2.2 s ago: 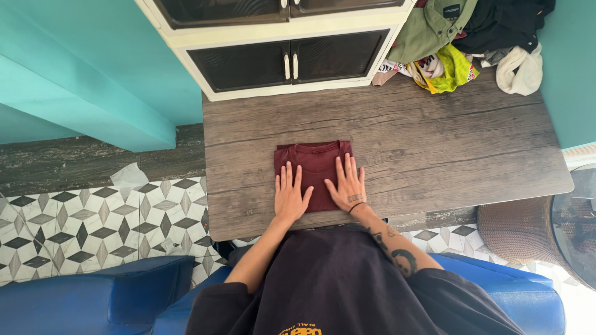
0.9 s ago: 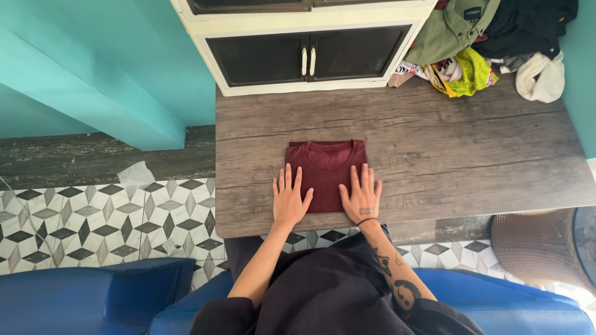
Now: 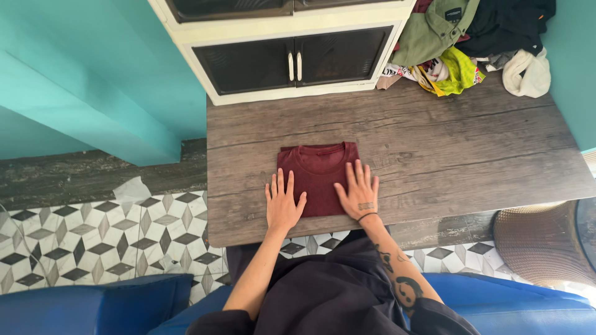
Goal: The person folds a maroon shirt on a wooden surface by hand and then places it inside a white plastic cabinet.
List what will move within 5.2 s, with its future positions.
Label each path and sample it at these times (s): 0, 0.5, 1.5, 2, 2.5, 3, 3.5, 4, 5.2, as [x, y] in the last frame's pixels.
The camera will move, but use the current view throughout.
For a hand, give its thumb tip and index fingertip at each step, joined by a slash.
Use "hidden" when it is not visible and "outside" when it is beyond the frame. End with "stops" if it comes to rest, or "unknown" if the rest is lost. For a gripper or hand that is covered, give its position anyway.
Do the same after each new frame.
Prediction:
left hand: [303, 192]/[289, 170] [309, 189]/[292, 168] [310, 189]/[297, 169] [297, 192]/[285, 172] [307, 168]/[291, 148] [294, 165]/[277, 147] [301, 147]/[297, 143] [297, 143]/[292, 138] [290, 211]/[286, 210]
right hand: [335, 184]/[348, 162] [331, 181]/[345, 158] [319, 185]/[329, 161] [348, 180]/[365, 157] [320, 169]/[334, 145] [345, 161]/[355, 139] [355, 143]/[356, 133] [356, 138]/[363, 133] [361, 199]/[367, 201]

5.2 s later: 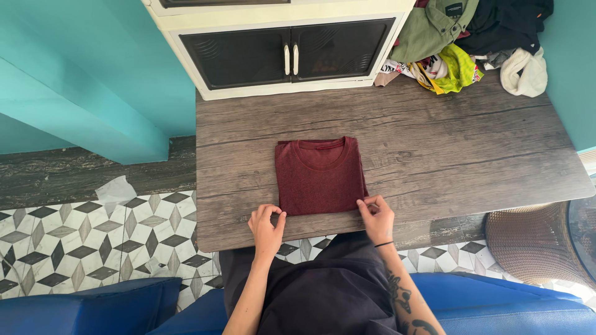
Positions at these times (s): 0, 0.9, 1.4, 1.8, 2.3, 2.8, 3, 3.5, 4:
left hand: [285, 214]/[281, 213] [283, 209]/[278, 200] [285, 212]/[275, 201] [289, 209]/[284, 199] [288, 206]/[279, 196] [287, 189]/[283, 178] [290, 170]/[286, 157] [280, 147]/[274, 130] [288, 45]/[278, 23]
right hand: [358, 201]/[364, 203] [361, 204]/[363, 199] [365, 203]/[369, 198] [362, 195]/[366, 194] [364, 197]/[369, 197] [363, 183]/[368, 180] [343, 181]/[349, 167] [323, 166]/[333, 145] [307, 46]/[320, 18]

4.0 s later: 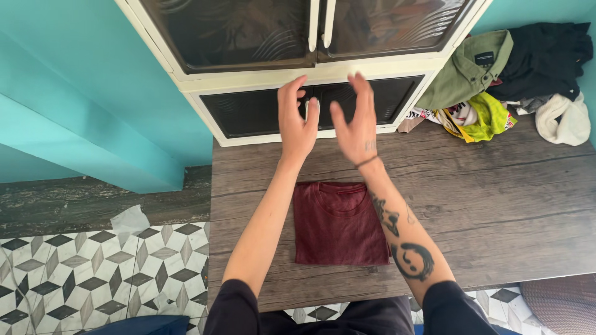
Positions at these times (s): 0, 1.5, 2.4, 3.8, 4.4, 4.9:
maroon folded shirt: [339, 223] [339, 223] [339, 223] [289, 113] [273, 113] [262, 108]
dark translucent cabinet door: [253, 113] [187, 158] [196, 159] stops
dark translucent cabinet door: [384, 102] [440, 142] stops
left hand: [314, 102]/[305, 80] [180, 207]/[164, 201] [243, 223]/[212, 223] [251, 106]/[252, 92] [248, 108]/[241, 97] [275, 121]/[256, 107]
right hand: [335, 105]/[352, 77] [456, 182]/[473, 175] [389, 212]/[428, 213] [319, 94]/[323, 80] [295, 96]/[298, 94] [284, 130]/[293, 117]

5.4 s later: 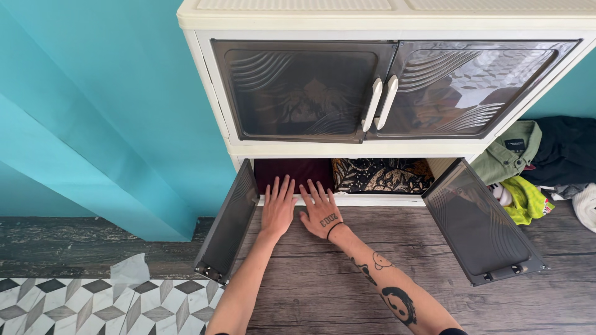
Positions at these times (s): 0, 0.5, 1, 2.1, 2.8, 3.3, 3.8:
dark translucent cabinet door: [227, 221] [227, 221] [227, 221] [235, 215] [291, 181] [285, 181] [285, 181]
dark translucent cabinet door: [481, 221] [481, 221] [481, 221] [476, 223] [401, 185] [392, 183] [389, 182]
left hand: [298, 200]/[291, 181] [303, 189]/[289, 172] [319, 260]/[311, 237] [231, 255]/[207, 239] [332, 209]/[333, 191] [330, 203]/[329, 184] outside/[323, 308]
right hand: [301, 212]/[304, 185] [299, 229]/[305, 197] [346, 306]/[349, 279] [481, 264]/[510, 255] [345, 217]/[358, 192] [335, 213]/[348, 182] [345, 323]/[344, 295]

